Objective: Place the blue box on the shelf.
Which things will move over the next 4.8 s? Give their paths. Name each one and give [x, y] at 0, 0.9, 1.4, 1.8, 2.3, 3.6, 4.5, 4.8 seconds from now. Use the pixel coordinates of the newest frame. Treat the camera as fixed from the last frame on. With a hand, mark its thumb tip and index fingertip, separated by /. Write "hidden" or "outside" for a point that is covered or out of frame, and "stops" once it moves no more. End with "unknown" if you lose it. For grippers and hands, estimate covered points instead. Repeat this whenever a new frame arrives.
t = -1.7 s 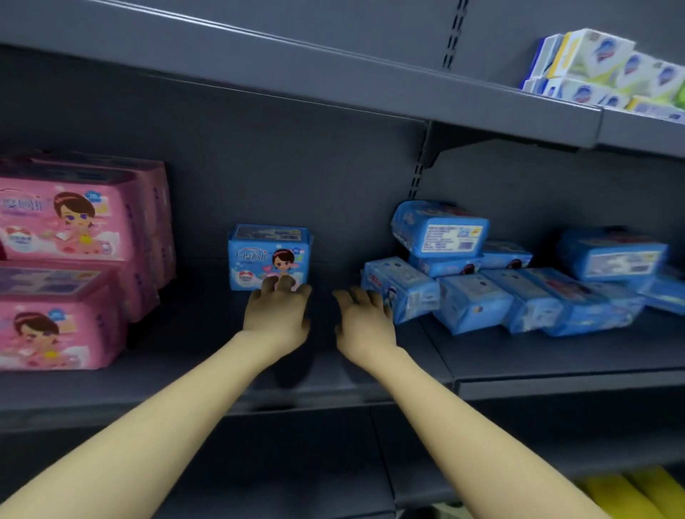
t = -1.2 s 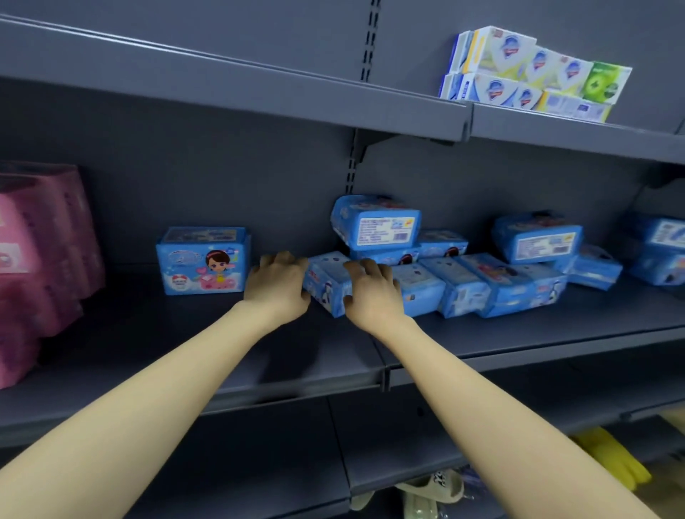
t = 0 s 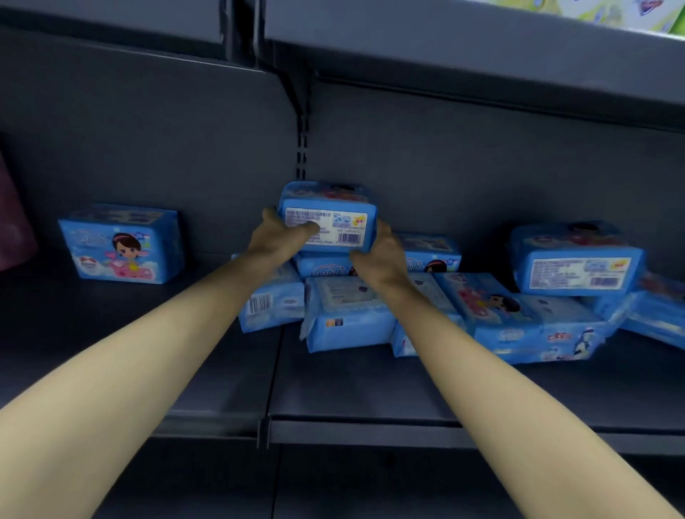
blue pack with cartoon girl: [327, 216] [324, 218] [305, 232] [313, 212] [328, 232] [298, 235] [127, 250] [85, 259]
left hand: [314, 220]/[284, 209] [294, 200]/[276, 216] [275, 199]/[283, 228] [265, 170]/[275, 204] [315, 228]/[283, 196] [285, 238]/[270, 183] [111, 250]/[92, 193] [66, 260]/[57, 209]
right hand: [354, 250]/[368, 222] [347, 245]/[367, 218] [333, 242]/[353, 213] [330, 219]/[354, 185] [352, 234]/[367, 202] [309, 233]/[317, 196] [130, 238]/[143, 201] [85, 249]/[101, 214]

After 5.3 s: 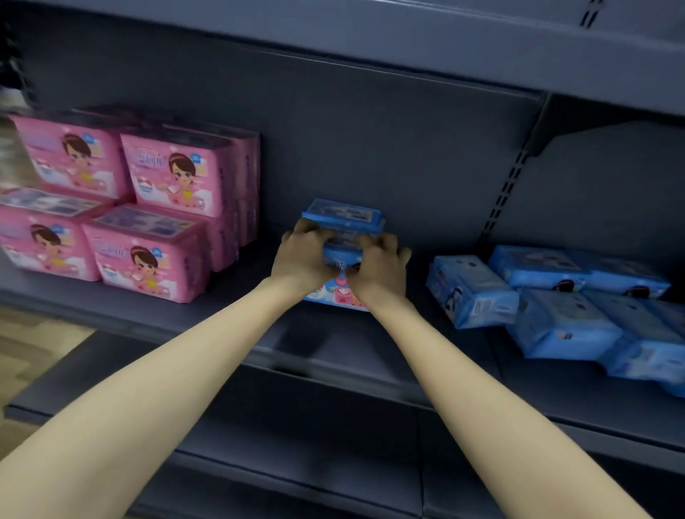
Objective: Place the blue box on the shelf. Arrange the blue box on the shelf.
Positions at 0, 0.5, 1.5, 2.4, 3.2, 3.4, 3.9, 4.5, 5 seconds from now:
blue pack with cartoon girl: [340, 270] [338, 270] [356, 211] [349, 181] stops
left hand: [339, 271]/[334, 232] [331, 270]/[327, 231] [347, 215]/[346, 173] [336, 175]/[342, 147] [332, 172]/[337, 147] [333, 172]/[338, 147] [334, 174]/[338, 146] [369, 246]/[377, 213] [432, 322]/[438, 286]
right hand: [348, 264]/[357, 237] [345, 277]/[351, 236] [371, 216]/[374, 176] [363, 178]/[368, 150] [356, 177]/[363, 153] [357, 179]/[364, 152] [358, 186]/[365, 151] [381, 254]/[396, 224] [461, 334]/[483, 303]

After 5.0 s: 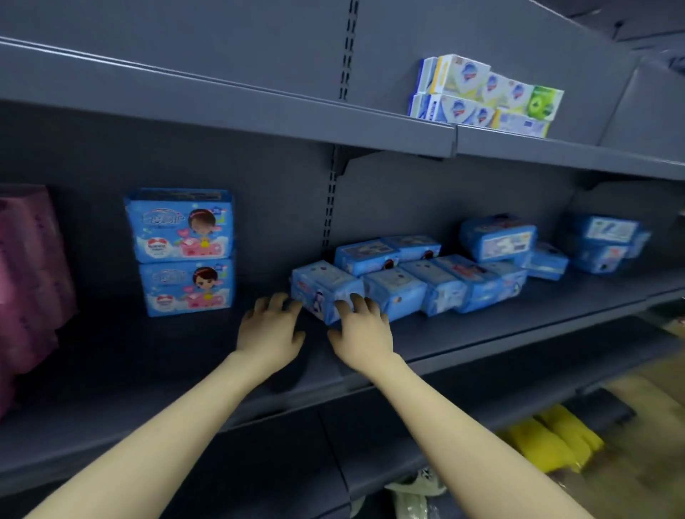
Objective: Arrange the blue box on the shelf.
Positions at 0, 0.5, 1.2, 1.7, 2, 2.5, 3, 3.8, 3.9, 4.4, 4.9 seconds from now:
light blue soft pack: [394, 293] [394, 293] [394, 293] [385, 296] [378, 299] [385, 296] [388, 247] [484, 255] [494, 257] [546, 282] [569, 286]
left hand: [305, 327]/[300, 295] [376, 317]/[371, 288] [385, 284]/[376, 258] [403, 299]/[373, 272] [393, 301]/[363, 278] [399, 299]/[374, 283] [395, 257]/[372, 230] [489, 263]/[479, 238] [500, 263]/[491, 240] [546, 282]/[544, 261] [577, 284]/[575, 270]
right hand: [330, 328]/[338, 296] [386, 328]/[392, 300] [401, 287]/[400, 268] [401, 281]/[400, 274] [397, 283]/[396, 273] [392, 301]/[395, 277] [395, 255]/[403, 231] [499, 272]/[503, 243] [510, 274]/[514, 247] [557, 291]/[562, 266] [590, 292]/[587, 272]

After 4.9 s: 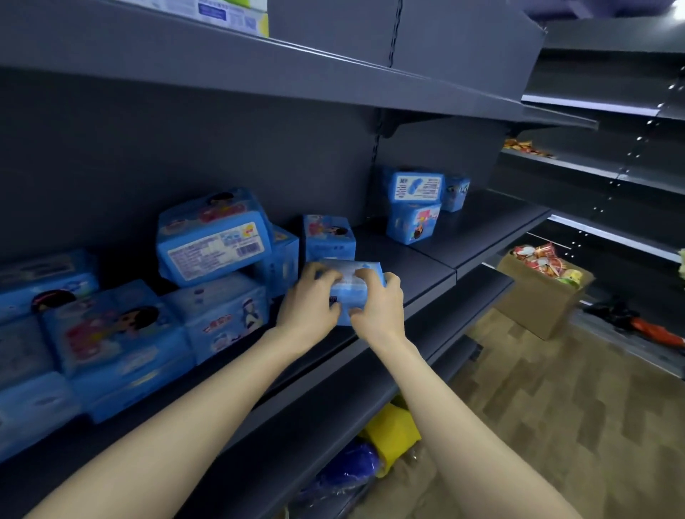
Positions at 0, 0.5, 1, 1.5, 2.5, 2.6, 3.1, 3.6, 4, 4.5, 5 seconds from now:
light blue soft pack: [349, 289] [340, 276] stops
left hand: [337, 299]/[338, 274] [336, 287]/[334, 264] [309, 259]/[308, 231] [110, 292]/[102, 251] outside outside outside outside outside outside outside
right hand: [358, 306]/[358, 271] [352, 288]/[349, 254] [317, 257]/[314, 223] [141, 278]/[119, 233] outside outside outside outside outside outside outside

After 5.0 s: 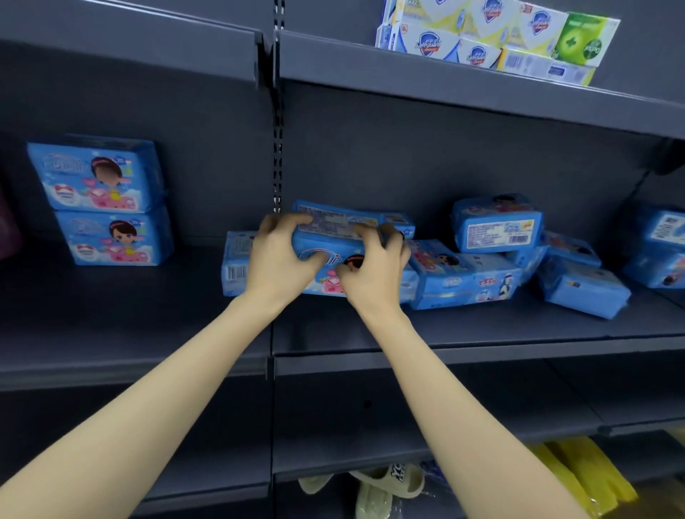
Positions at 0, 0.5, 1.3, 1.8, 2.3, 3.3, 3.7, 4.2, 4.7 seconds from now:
blue pack with cartoon girl: [333, 253] [298, 292] [295, 304] [287, 311] [235, 316] [112, 289] [108, 278] [108, 272] [108, 260]
left hand: [319, 250]/[307, 215] [288, 299]/[270, 264] [287, 318]/[266, 269] [281, 333]/[260, 283] [231, 346]/[198, 294] [61, 298]/[47, 254] [60, 284]/[51, 240] [69, 271]/[62, 235] [78, 261]/[69, 227]
right hand: [343, 261]/[354, 222] [319, 299]/[318, 259] [307, 315]/[303, 271] [300, 329]/[300, 280] [248, 336]/[244, 283] [84, 294]/[94, 251] [78, 282]/[94, 237] [82, 271]/[100, 232] [89, 260]/[106, 223]

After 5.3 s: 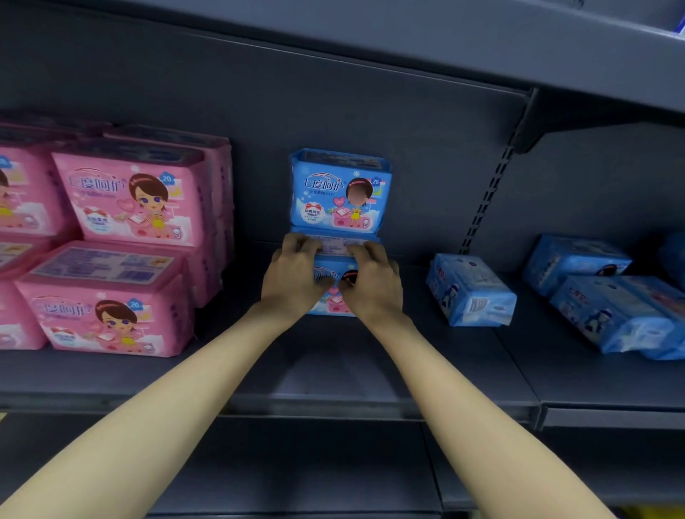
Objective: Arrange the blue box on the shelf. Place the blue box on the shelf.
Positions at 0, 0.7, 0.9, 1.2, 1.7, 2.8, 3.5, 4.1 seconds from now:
left hand: [331, 279]/[318, 242] [330, 279]/[318, 240] [328, 277]/[321, 239] [352, 297]/[352, 251] [451, 357]/[447, 313] [683, 413]/[662, 368] [664, 327]/[648, 294] [661, 304]/[651, 278]
right hand: [343, 278]/[349, 242] [344, 280]/[351, 241] [349, 281]/[356, 245] [367, 296]/[371, 257] [477, 355]/[476, 317] outside [675, 335]/[671, 306] [673, 327]/outside

